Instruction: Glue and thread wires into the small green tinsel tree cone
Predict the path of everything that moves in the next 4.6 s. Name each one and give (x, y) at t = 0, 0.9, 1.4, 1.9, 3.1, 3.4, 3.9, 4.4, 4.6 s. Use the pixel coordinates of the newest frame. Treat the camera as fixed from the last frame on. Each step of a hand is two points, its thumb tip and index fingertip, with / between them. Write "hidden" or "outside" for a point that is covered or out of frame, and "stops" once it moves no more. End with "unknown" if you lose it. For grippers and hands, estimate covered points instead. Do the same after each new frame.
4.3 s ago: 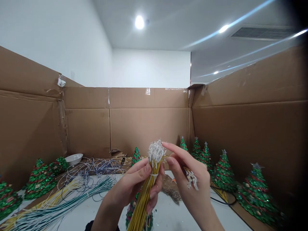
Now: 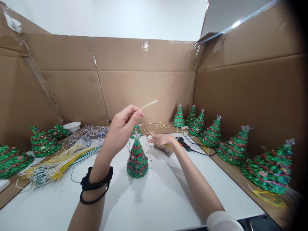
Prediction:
small bunch of yellow LED wires: (161, 154) (163, 162) stops
single yellow LED wire: (142, 108) (148, 113) (148, 109) (153, 116) (157, 120) (164, 118) (172, 112) (145, 116) (149, 124)
wooden-handled awl: hidden (165, 151) (172, 136) (185, 112) (189, 116) (197, 118) (227, 114) hidden hidden
left hand: (142, 111)/(143, 118) (146, 116)/(148, 123) (144, 113)/(146, 124) (152, 117)/(152, 129) (161, 115)/(161, 125) (160, 119)/(165, 130) (142, 121)/(146, 130) (135, 120)/(139, 128) (142, 124)/(143, 133)
right hand: (146, 141)/(146, 137) (150, 142)/(147, 144) (162, 112)/(160, 112) (170, 109)/(159, 108) (163, 107)/(161, 104) (173, 104)/(170, 93) (221, 95)/(219, 81) unknown

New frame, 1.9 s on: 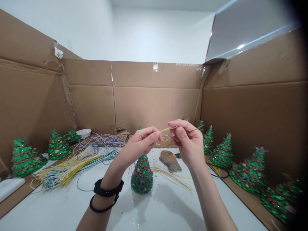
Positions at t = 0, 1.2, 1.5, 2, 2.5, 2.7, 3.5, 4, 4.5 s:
small green tinsel tree: (142, 175) (142, 175) (142, 175) (142, 175) (142, 175) (142, 175) (142, 175) (142, 175) (143, 167)
single yellow LED wire: (162, 131) (165, 135) (171, 134) (179, 129) (154, 130) (157, 138) (154, 133) (161, 134) (170, 147)
wooden-handled awl: (192, 131) (195, 134) (202, 136) (233, 135) hidden hidden hidden hidden hidden
left hand: (161, 132)/(160, 143) (169, 131)/(169, 141) (168, 135)/(173, 145) (151, 135)/(154, 144) (145, 133)/(147, 141) (150, 137)/(150, 146) (156, 129)/(150, 139) (146, 141)/(145, 144) (144, 180)/(145, 159)
right hand: (178, 126)/(167, 124) (172, 125)/(169, 121) (181, 122)/(178, 112) (225, 117)/(222, 105) unknown

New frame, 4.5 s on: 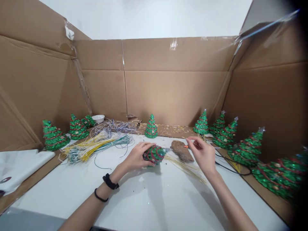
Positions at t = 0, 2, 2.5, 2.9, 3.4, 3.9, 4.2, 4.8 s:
single yellow LED wire: (185, 138) (164, 155) (164, 156) (164, 155) (164, 155) (161, 154) (168, 161) (162, 158)
right hand: (185, 141)/(185, 143) (166, 157)/(163, 156) (166, 157)/(164, 159) (166, 156)/(165, 156) (167, 157)/(163, 152) (168, 164)/(158, 151) (182, 149)/(179, 139) (168, 158)/(170, 166)

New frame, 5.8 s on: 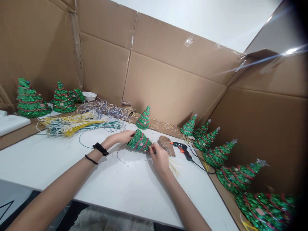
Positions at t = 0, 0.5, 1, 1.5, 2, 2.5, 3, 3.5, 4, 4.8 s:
black and orange glue gun: (183, 148) (183, 148) (183, 148) (182, 147) (184, 146) (165, 138) (165, 139) (164, 139) (164, 139) (184, 147)
right hand: (151, 147)/(151, 150) (153, 145)/(153, 149) (154, 147)/(150, 150) (185, 146)/(191, 148) (183, 148)/(186, 151) (166, 142)/(168, 137) (166, 143)/(167, 137) (166, 143)/(167, 138) (166, 143)/(167, 138) (183, 149)/(187, 152)

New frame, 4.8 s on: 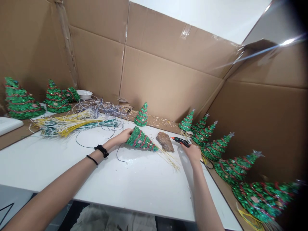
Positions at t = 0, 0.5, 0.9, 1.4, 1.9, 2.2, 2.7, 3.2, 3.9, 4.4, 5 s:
right hand: (181, 144)/(185, 147) (180, 146)/(186, 147) (158, 140)/(157, 142) (153, 143)/(153, 145) (153, 142)/(151, 144) (152, 141)/(150, 143) (151, 140)/(149, 142) (150, 141)/(148, 142) (150, 140)/(148, 141) (150, 140)/(148, 142) (150, 141)/(149, 144)

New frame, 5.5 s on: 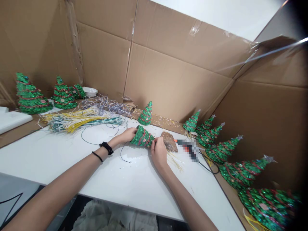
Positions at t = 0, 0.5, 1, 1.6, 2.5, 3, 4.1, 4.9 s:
right hand: (154, 141)/(153, 143) (155, 142)/(153, 144) (154, 142)/(153, 144) (155, 141)/(152, 137) stops

